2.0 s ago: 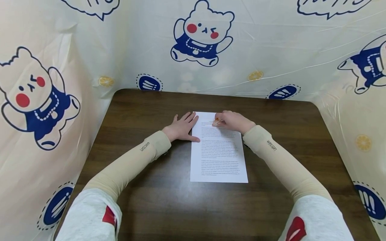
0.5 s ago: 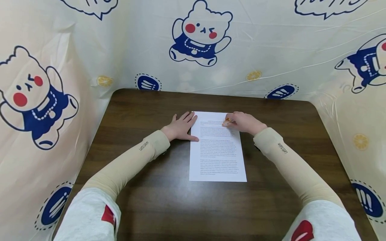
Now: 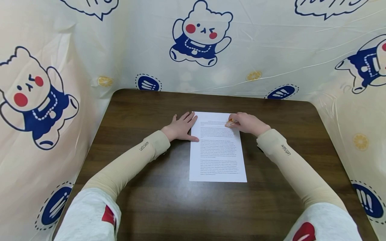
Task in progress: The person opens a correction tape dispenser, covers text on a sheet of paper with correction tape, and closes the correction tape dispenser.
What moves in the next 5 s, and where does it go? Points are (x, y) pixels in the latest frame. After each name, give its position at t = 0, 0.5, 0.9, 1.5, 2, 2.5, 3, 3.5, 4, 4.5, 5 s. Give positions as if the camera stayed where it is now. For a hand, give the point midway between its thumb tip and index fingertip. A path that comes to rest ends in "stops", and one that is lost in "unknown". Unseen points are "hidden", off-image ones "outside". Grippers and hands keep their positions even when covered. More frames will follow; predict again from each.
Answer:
orange correction tape dispenser: (230, 122) (232, 123) (231, 123) (217, 121) (208, 123) (205, 123) (205, 124) (208, 124) (212, 124) (215, 124) (219, 125)
right hand: (225, 125) (226, 126) (225, 124) (212, 123) (202, 125) (199, 125) (200, 126) (203, 126) (207, 127) (210, 128) (214, 128)

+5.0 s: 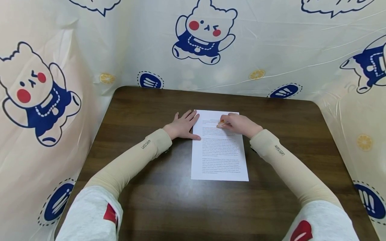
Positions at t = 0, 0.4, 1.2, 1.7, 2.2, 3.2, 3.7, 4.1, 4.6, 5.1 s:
orange correction tape dispenser: (221, 123) (225, 123) (228, 123) (231, 123) (234, 124) (237, 124) (239, 122) (237, 125) (231, 127) (227, 129)
right hand: (216, 126) (220, 126) (222, 127) (226, 127) (230, 127) (232, 127) (234, 124) (232, 127) (225, 130) (220, 132)

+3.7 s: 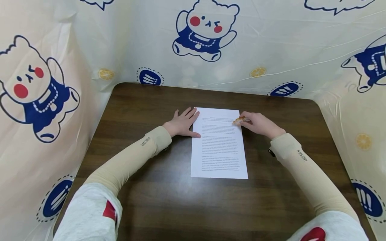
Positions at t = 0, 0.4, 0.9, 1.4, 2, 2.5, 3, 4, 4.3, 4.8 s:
orange correction tape dispenser: (239, 120) (237, 123) (231, 126) (227, 127) (220, 127) (219, 128) (220, 128) (228, 128) (230, 129) (235, 129)
right hand: (234, 122) (232, 125) (225, 128) (219, 130) (213, 131) (213, 133) (214, 133) (223, 134) (225, 134) (230, 134)

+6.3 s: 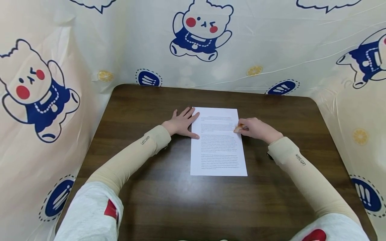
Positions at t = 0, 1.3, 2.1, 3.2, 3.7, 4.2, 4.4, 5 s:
orange correction tape dispenser: (239, 128) (207, 128) (204, 128) (210, 129) (208, 127) (205, 132) stops
right hand: (233, 130) (202, 130) (199, 131) (204, 132) (203, 129) (199, 133) stops

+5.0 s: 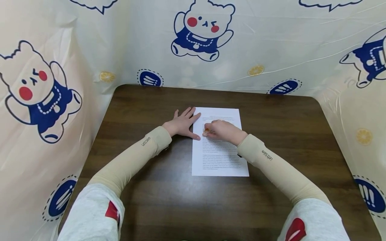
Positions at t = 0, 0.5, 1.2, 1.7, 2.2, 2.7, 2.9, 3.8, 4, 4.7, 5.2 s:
orange correction tape dispenser: (206, 132) (208, 132) (213, 132) (216, 132) (219, 132) (222, 133) (224, 133) (228, 132) (229, 133) (232, 132) (234, 133)
right hand: (202, 134) (204, 135) (208, 136) (211, 136) (214, 136) (218, 136) (219, 137) (223, 137) (224, 137) (227, 137) (230, 136)

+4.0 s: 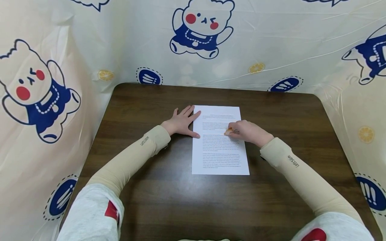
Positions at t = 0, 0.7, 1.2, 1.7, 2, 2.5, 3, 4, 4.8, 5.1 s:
orange correction tape dispenser: (229, 131) (232, 131) (234, 131) (236, 131) (236, 131) (237, 131) (240, 132) (238, 131) (232, 133) (224, 135)
right hand: (224, 135) (227, 136) (230, 135) (231, 135) (232, 135) (233, 135) (236, 135) (232, 134) (225, 138) (217, 139)

